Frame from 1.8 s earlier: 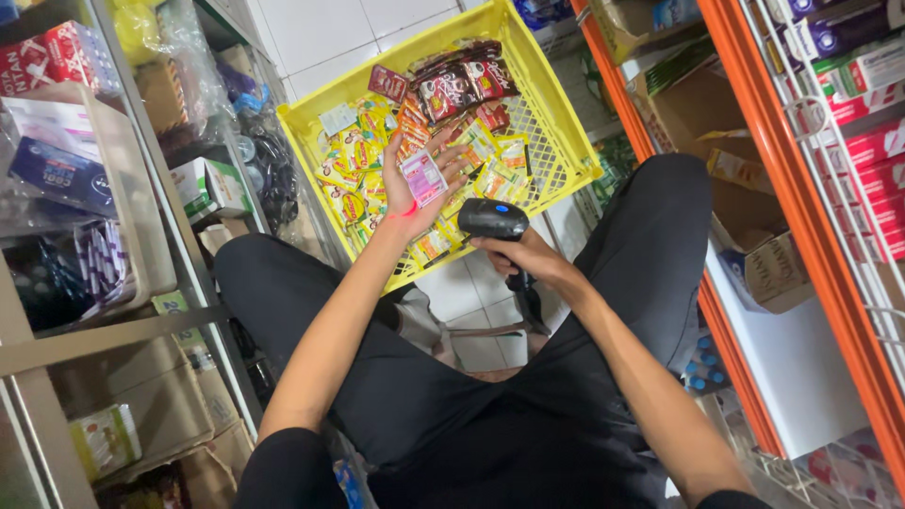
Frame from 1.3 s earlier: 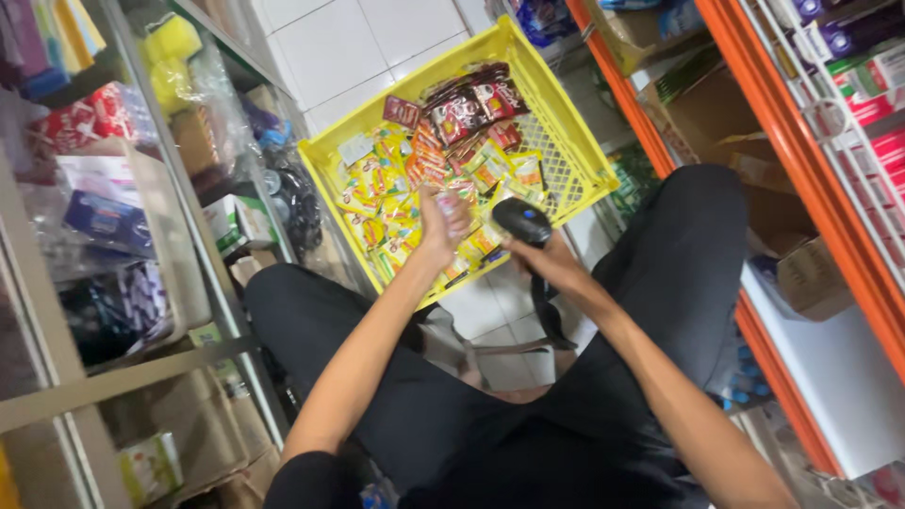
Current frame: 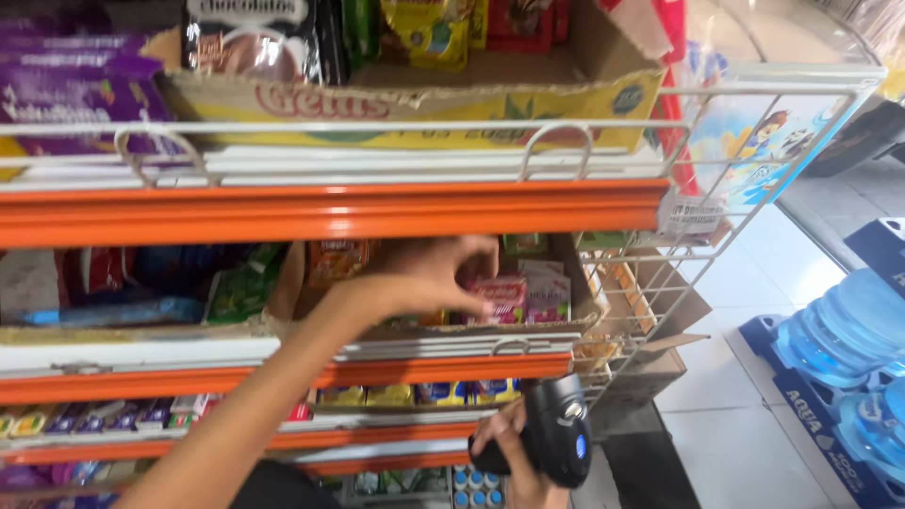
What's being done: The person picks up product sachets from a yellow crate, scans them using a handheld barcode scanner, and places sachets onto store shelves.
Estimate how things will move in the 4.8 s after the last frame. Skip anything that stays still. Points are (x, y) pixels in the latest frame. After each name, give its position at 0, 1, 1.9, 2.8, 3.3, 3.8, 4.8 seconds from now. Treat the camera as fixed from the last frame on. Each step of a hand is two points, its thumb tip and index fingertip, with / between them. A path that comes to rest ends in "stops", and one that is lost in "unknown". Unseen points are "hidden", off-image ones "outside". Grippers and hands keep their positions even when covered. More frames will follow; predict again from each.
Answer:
black handheld barcode scanner: (554, 431) outside outside outside outside outside outside
left hand: (494, 309)/(489, 274) outside outside outside outside outside outside
right hand: (496, 419)/(515, 425) outside outside outside outside outside outside

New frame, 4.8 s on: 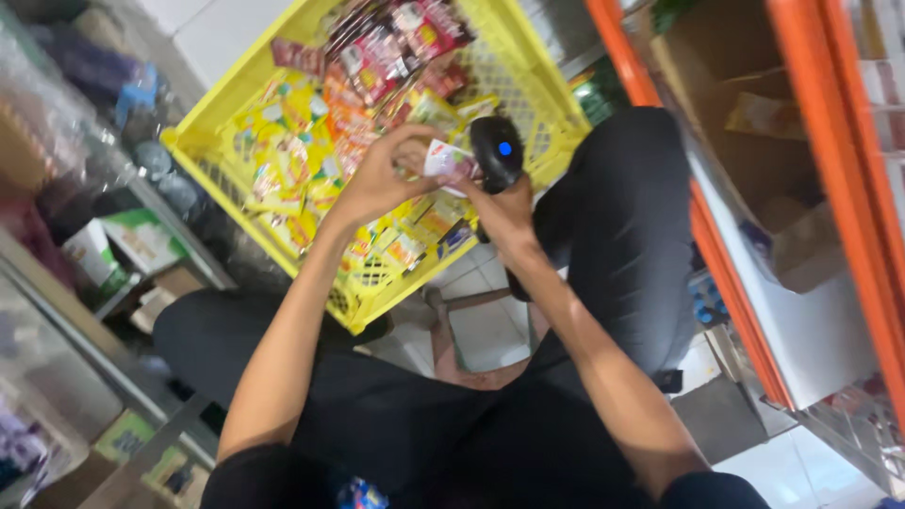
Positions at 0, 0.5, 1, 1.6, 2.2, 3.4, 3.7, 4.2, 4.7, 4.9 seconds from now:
black handheld barcode scanner: (496, 153) (733, 411) outside outside outside (497, 263) (492, 251) (529, 238) (468, 282) (485, 277)
white and purple drink sachet: (447, 163) (674, 356) hidden hidden hidden hidden hidden hidden hidden hidden
pink drink sachet: (298, 57) (298, 57) hidden hidden hidden (338, 97) (372, 151) (450, 276) (436, 267) (440, 286)
left hand: (447, 184)/(445, 139) (621, 338)/(631, 274) unknown
right hand: (452, 181)/(466, 174) (657, 392)/(674, 371) outside outside outside (482, 285)/(488, 288) (472, 267)/(476, 262) (474, 265)/(482, 253) (453, 303)/(457, 297) (460, 292)/(465, 288)

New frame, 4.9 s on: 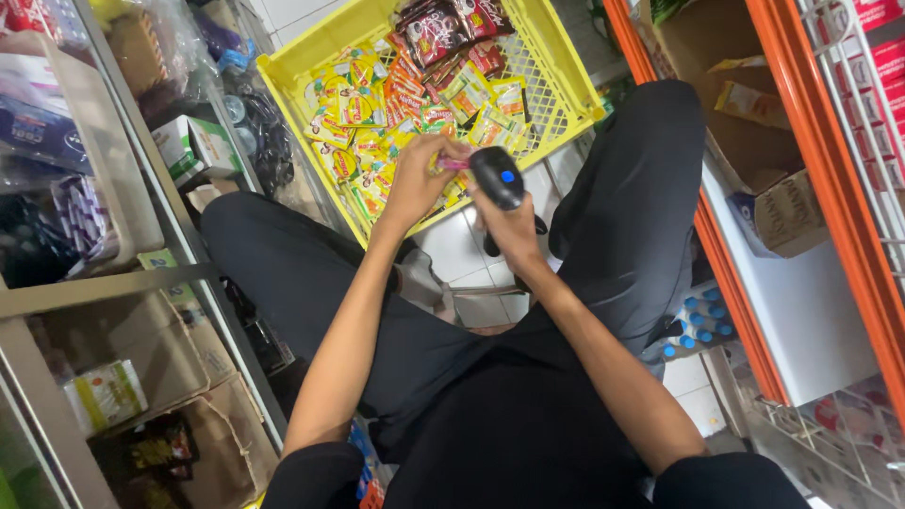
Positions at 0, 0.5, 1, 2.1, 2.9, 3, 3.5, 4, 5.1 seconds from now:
black handheld barcode scanner: (496, 178) (574, 146) outside outside (553, 173) (543, 185) (532, 186) (529, 172) (573, 182)
pink drink sachet: (454, 164) (499, 170) outside hidden hidden hidden hidden hidden hidden
green drink sachet: (438, 120) (438, 120) (438, 120) (438, 120) (438, 120) (438, 120) (438, 120) (424, 94) (491, 158)
left hand: (457, 170)/(457, 152) (497, 194)/(490, 126) outside unknown
right hand: (472, 189)/(477, 188) (522, 181)/(547, 164) outside outside (528, 194)/(536, 186) (520, 205)/(527, 200) (513, 203)/(524, 195) (505, 191)/(513, 192) (526, 207)/(542, 185)

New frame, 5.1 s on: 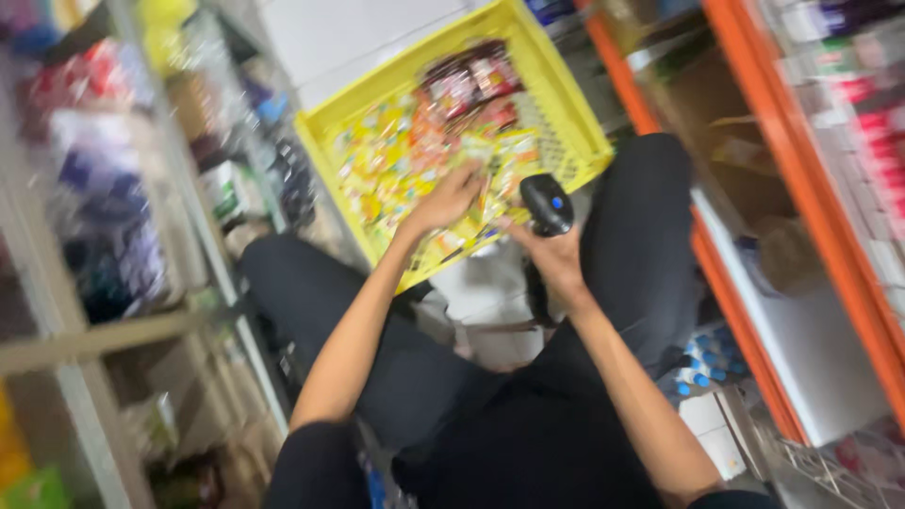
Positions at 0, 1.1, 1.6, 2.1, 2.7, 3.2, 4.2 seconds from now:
black handheld barcode scanner: (546, 205) outside outside (558, 249) (515, 223) (533, 254) (533, 212)
bunch of orange sachets: (430, 137) (430, 137) (430, 137) (430, 137) (430, 137) (430, 137) (486, 169)
right hand: (506, 224)/(520, 206) outside outside (548, 266)/(552, 267) (505, 239)/(511, 242) (521, 272)/(528, 267) (509, 221)/(511, 226)

